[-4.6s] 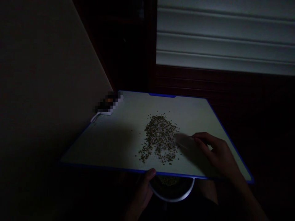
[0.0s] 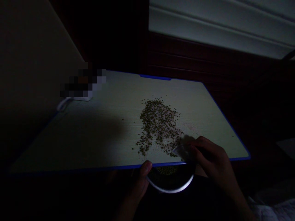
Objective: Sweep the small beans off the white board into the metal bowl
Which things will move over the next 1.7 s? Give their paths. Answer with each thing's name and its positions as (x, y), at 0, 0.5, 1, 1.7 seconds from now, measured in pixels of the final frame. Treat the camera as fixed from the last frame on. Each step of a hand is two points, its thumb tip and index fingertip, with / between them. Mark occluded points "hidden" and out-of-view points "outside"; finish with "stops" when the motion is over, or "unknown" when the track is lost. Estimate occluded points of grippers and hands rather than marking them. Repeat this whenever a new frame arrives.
clear plastic protractor: (183, 150) (179, 147) (176, 150) (179, 152)
right hand: (191, 149)/(187, 150) (184, 146)/(179, 146) (182, 149)/(177, 148) (186, 149)/(182, 151)

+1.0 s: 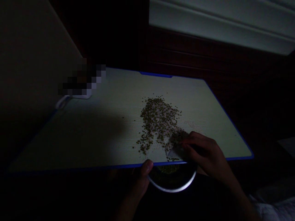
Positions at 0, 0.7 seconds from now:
right hand: (184, 148)/(179, 147) (188, 148)/(184, 150)

